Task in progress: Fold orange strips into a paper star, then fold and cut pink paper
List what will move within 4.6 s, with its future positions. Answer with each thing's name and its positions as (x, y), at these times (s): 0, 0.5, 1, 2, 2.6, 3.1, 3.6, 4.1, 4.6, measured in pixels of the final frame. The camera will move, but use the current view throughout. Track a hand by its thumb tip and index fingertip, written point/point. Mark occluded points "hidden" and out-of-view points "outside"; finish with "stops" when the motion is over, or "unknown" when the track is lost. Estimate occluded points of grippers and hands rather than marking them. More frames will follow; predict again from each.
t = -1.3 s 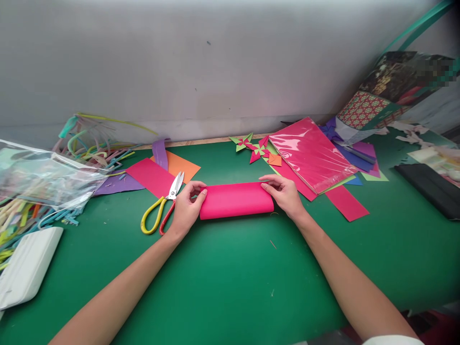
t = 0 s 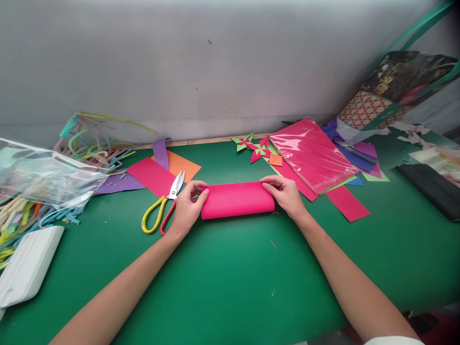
left hand: (208, 190)/(208, 187) (208, 190)/(208, 187) (208, 191)/(208, 187) (209, 195)/(212, 193) (208, 195)/(212, 195) (210, 195)/(220, 192) (209, 196)/(223, 193) (210, 195)/(223, 194) (212, 195)/(228, 198)
right hand: (263, 184)/(260, 182) (263, 184)/(261, 182) (263, 184)/(262, 182) (263, 187)/(260, 188) (262, 188)/(260, 189) (262, 189)/(260, 189) (262, 189)/(261, 187) (261, 188)/(256, 191) (262, 187)/(256, 191)

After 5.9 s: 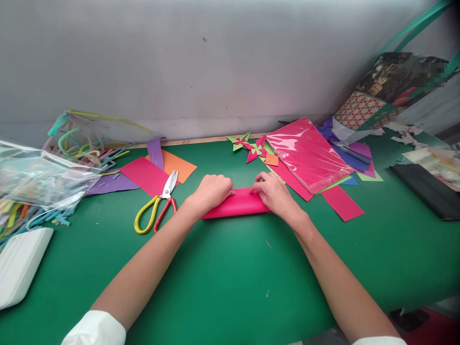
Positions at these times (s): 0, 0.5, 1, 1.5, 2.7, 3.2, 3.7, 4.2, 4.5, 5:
left hand: (233, 191)/(224, 194) (232, 190)/(225, 193) (233, 191)/(225, 193) (233, 191)/(225, 193) (234, 190)/(225, 193) (236, 217)/(238, 207) (230, 253)/(235, 222) (210, 256)/(215, 226) (212, 236)/(216, 217) (232, 251)/(242, 220)
right hand: (259, 189)/(250, 194) (240, 209)/(237, 217) (241, 220)/(239, 227) (237, 215)/(242, 221) (243, 203)/(232, 198) (246, 202)/(234, 197) stops

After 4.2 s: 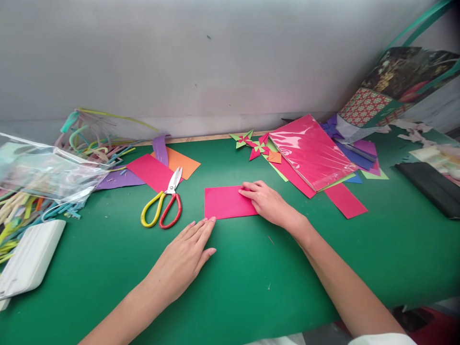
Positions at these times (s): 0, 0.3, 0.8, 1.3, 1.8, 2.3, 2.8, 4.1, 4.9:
left hand: (214, 249)/(219, 221) (216, 230)/(220, 213) (235, 245)/(245, 216) (251, 231)/(252, 212) (259, 236)/(259, 210) (268, 239)/(263, 210) (270, 239)/(262, 211) (228, 230)/(235, 207) (245, 237)/(248, 214)

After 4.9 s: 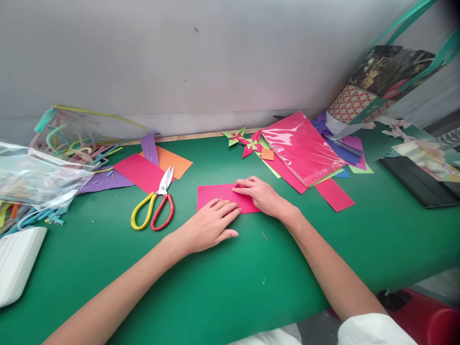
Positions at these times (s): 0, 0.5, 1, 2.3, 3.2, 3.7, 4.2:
left hand: (239, 235)/(242, 213) (261, 238)/(258, 212) (264, 250)/(272, 230) (241, 213)/(240, 216) (209, 221)/(215, 218) (198, 217)/(208, 213) (227, 243)/(239, 215)

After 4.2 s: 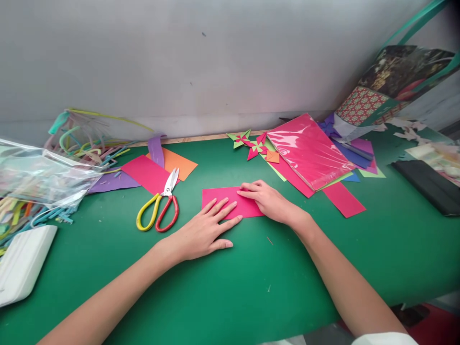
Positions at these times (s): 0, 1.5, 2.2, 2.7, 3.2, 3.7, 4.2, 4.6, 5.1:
pink paper sheet: (234, 202) (233, 203) (236, 201) (234, 196) (228, 196) (249, 176) (225, 196) (232, 186) (234, 187)
left hand: (231, 247)/(243, 218) (270, 255)/(279, 225) (236, 220)/(239, 212) (230, 210)/(231, 210) (233, 204)/(235, 206) (190, 168)/(192, 171) (209, 180)/(208, 173) (214, 183)/(213, 176) (227, 194)/(227, 190)
right hand: (253, 196)/(235, 193) (254, 198)/(237, 194) (257, 195)/(239, 193) (248, 206)/(247, 208) (246, 202)/(242, 205) (272, 178)/(270, 181) (250, 198)/(243, 196) (262, 185)/(256, 170) (257, 186)/(249, 195)

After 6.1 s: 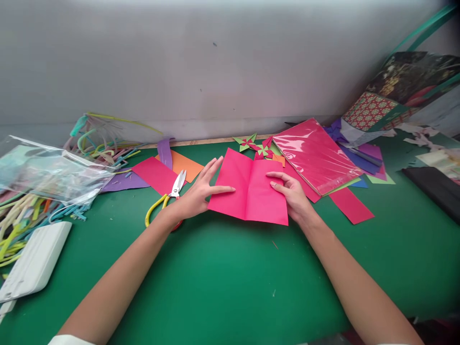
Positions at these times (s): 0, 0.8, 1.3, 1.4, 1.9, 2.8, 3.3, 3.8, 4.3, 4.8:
pink paper sheet: (249, 189) (250, 191) (251, 202) (252, 205) (253, 190) (239, 185) (254, 177) (250, 177) stops
left hand: (220, 199)/(235, 192) (231, 200)/(233, 202) (227, 216)/(237, 218) (228, 216)/(236, 218) (224, 189)/(227, 189) (216, 177)/(216, 178) (222, 189)/(226, 181) (222, 187)/(221, 187) (224, 186)/(223, 191) (220, 182)/(221, 184)
right hand: (271, 183)/(267, 175) (264, 187)/(266, 186) (269, 192)/(259, 185) (268, 189)/(262, 184) (271, 184)/(266, 175) (275, 181)/(263, 182) (281, 174)/(277, 179) (281, 174)/(279, 181) (283, 174)/(281, 182) (292, 169)/(278, 174)

